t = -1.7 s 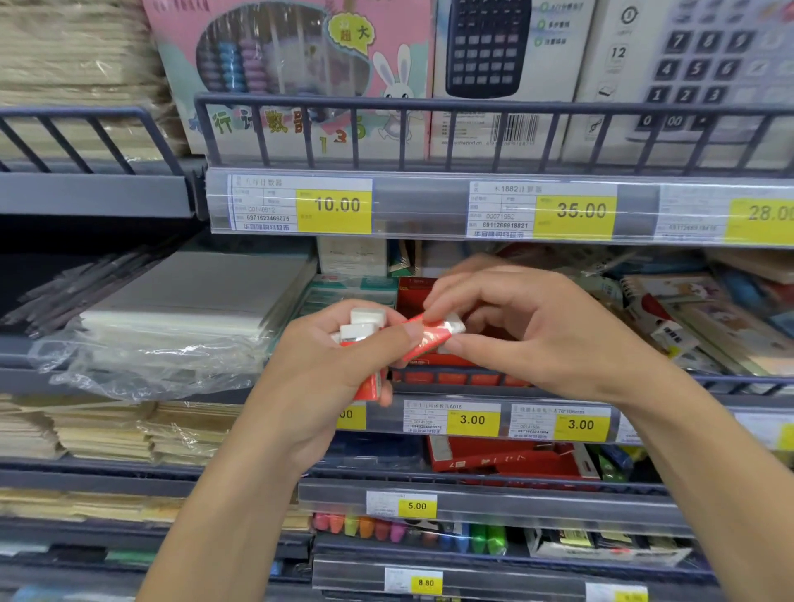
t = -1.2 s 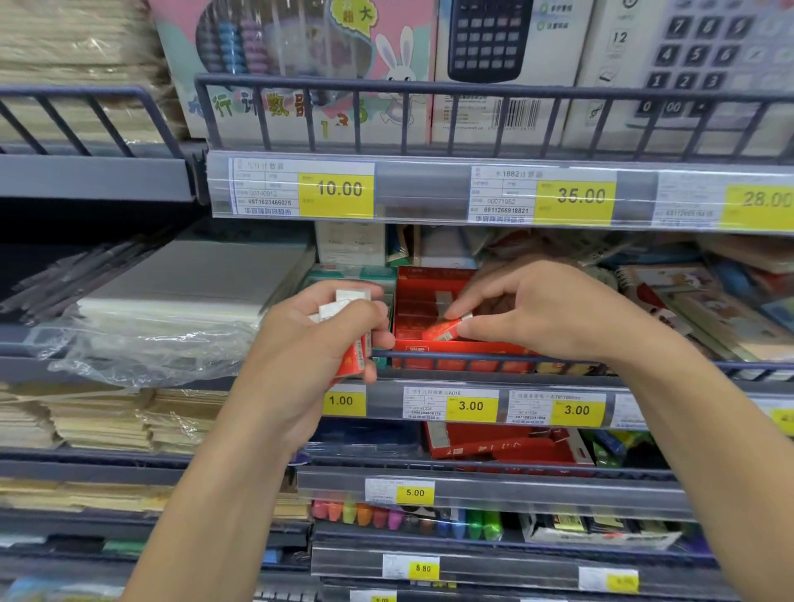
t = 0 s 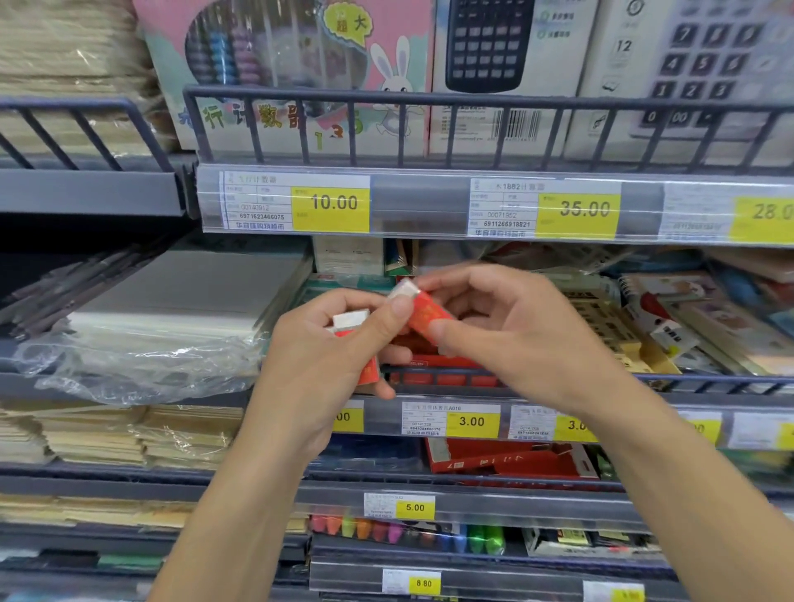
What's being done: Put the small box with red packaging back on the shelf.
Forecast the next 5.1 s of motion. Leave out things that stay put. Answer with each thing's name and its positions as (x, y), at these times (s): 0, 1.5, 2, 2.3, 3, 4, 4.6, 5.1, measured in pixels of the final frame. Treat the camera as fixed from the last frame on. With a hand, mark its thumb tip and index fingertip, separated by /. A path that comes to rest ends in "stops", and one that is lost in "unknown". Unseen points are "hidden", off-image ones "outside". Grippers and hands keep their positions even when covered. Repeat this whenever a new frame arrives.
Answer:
red-sleeved white eraser: (359, 348) (390, 353) (415, 343) (418, 354) (440, 286) hidden (419, 309) (419, 309)
red-sleeved white eraser: hidden hidden (362, 324) (369, 323) (357, 332) (387, 309) (481, 303) (479, 305)
left hand: (409, 299)/(401, 306) (406, 287)/(403, 321) (414, 282)/(401, 314) (434, 283)/(407, 299) (390, 320)/(364, 298) (394, 286)/(371, 286) (422, 330)/(384, 348) (422, 334)/(387, 354)
right hand: (429, 328)/(413, 293) (454, 325)/(465, 323) (476, 299)/(476, 302) (420, 349)/(399, 293) (440, 295)/(434, 274) (409, 337)/(393, 284) (482, 299)/(479, 285) (463, 301)/(454, 294)

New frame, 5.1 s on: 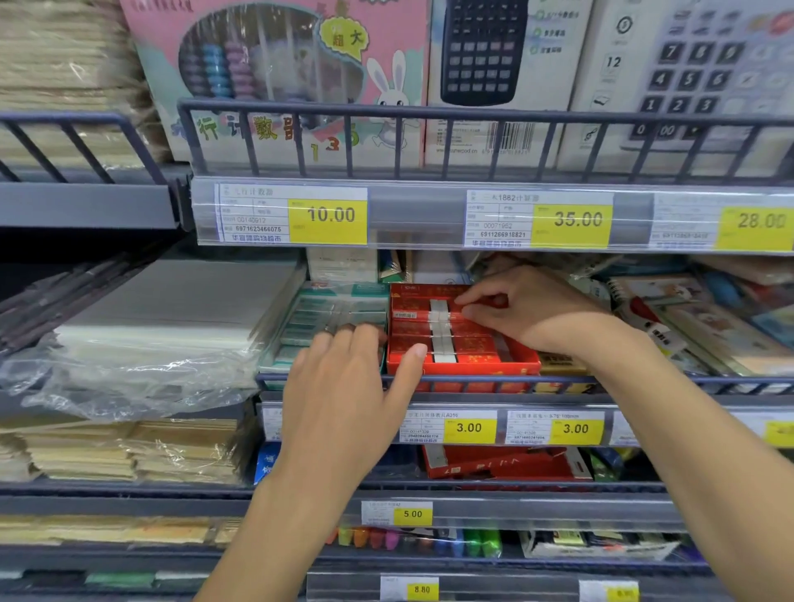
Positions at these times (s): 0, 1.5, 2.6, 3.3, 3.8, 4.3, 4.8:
left hand: (418, 341)/(384, 361) outside outside outside outside outside outside
right hand: (457, 307)/(448, 299) outside outside outside outside outside outside

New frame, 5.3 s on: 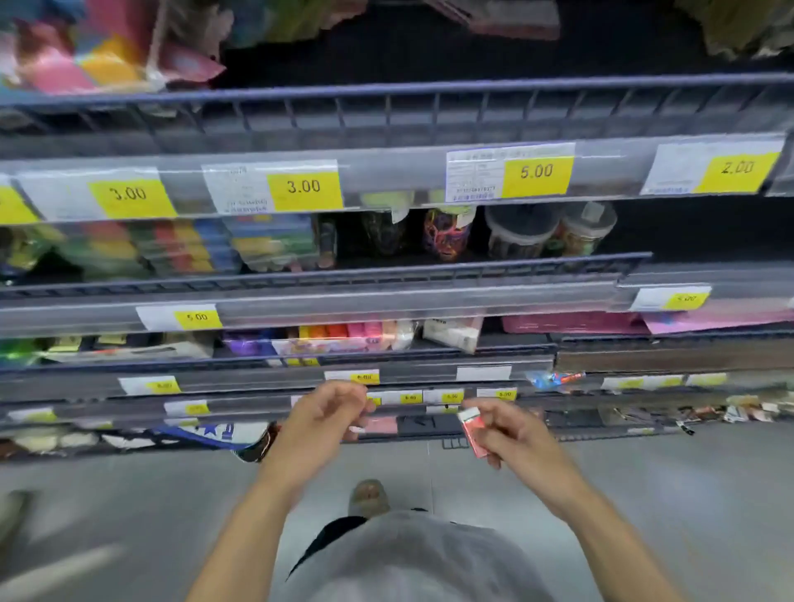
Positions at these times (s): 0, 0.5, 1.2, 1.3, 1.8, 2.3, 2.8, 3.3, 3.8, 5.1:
red-sleeved white eraser: (475, 432) (388, 506) (65, 587) (60, 561) outside outside outside outside outside hidden
left hand: (360, 399)/(371, 397) (265, 596)/(272, 596) outside outside outside outside outside outside outside outside
right hand: (476, 435)/(460, 409) (385, 498)/(373, 495) (76, 577)/(76, 563) (70, 554)/(70, 542) outside outside outside outside outside outside

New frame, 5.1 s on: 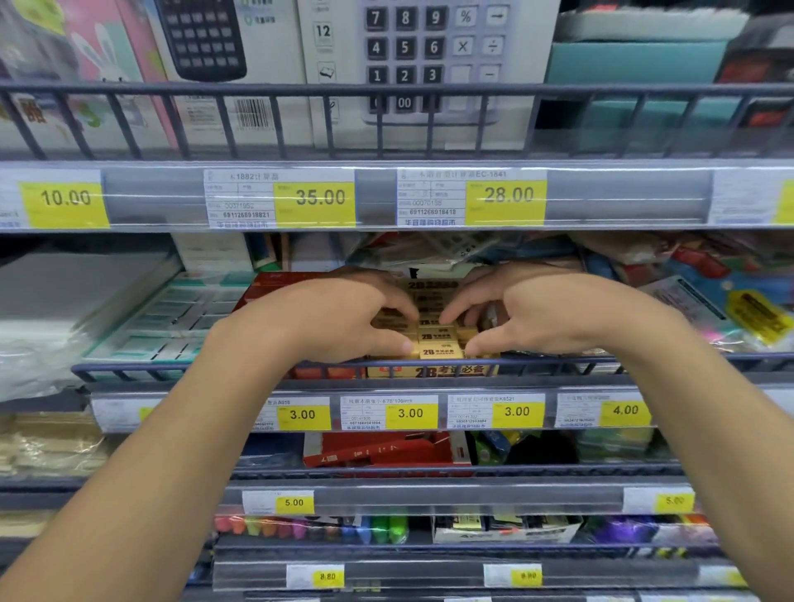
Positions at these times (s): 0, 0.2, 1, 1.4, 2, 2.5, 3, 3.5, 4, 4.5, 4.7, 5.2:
red-sleeved white eraser: (269, 303) (269, 303) (269, 303) (269, 303) (269, 303) (269, 303) (269, 303) (269, 303) (269, 303) (268, 312) (260, 316) (256, 316)
left hand: (419, 340)/(424, 314) (418, 340)/(425, 320) (392, 317)/(407, 290) (287, 303)/(297, 286) (178, 348)/(208, 317) (197, 328)/(226, 296) (196, 337)/(229, 295) (198, 330)/(233, 304) (201, 330)/(233, 305) (200, 329)/(232, 304) (202, 329)/(231, 304) (216, 327)/(243, 301)
right hand: (456, 344)/(435, 319) (456, 342)/(424, 326) (469, 350)/(438, 309) (438, 324)/(411, 289) (299, 316)/(291, 293) (271, 313)/(287, 277) (293, 319)/(292, 277) (315, 318)/(298, 296) (284, 326)/(281, 307) (268, 319)/(269, 304) (263, 319)/(254, 309) (282, 307)/(322, 281)

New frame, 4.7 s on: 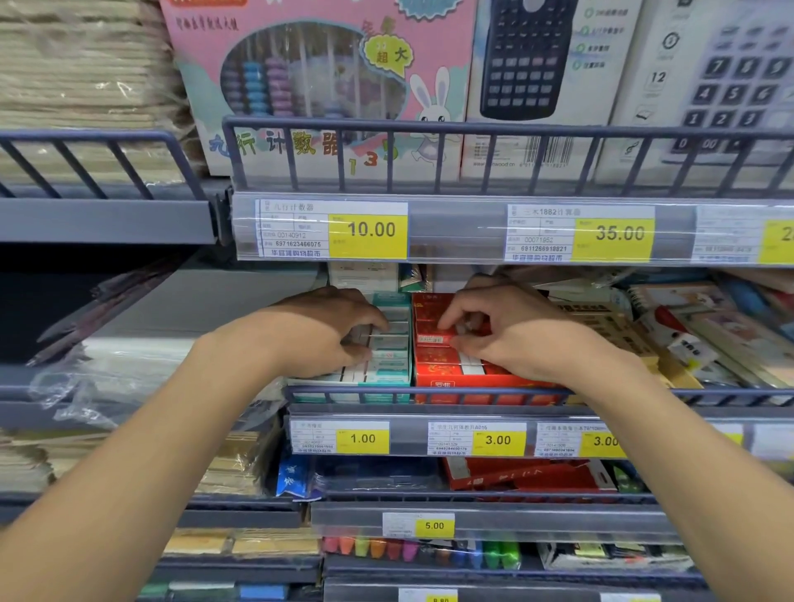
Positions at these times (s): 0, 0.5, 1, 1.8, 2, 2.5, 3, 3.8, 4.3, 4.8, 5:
left hand: (372, 349)/(391, 324) (387, 348)/(400, 320) (392, 348)/(403, 308) (411, 354)/(424, 312) (402, 355)/(415, 301) (369, 353)/(389, 316) (381, 371)/(395, 335) (464, 334)/(473, 308) (465, 338)/(473, 303) (473, 344)/(479, 307) (470, 341)/(479, 308)
right hand: (446, 342)/(440, 332) (464, 330)/(482, 303) (461, 336)/(491, 310) (460, 341)/(479, 309) (464, 334)/(488, 311) (454, 336)/(482, 300) (447, 360)/(459, 306) (579, 334)/(606, 332) (637, 352)/(640, 342) (665, 360)/(635, 327) (657, 361)/(618, 324)

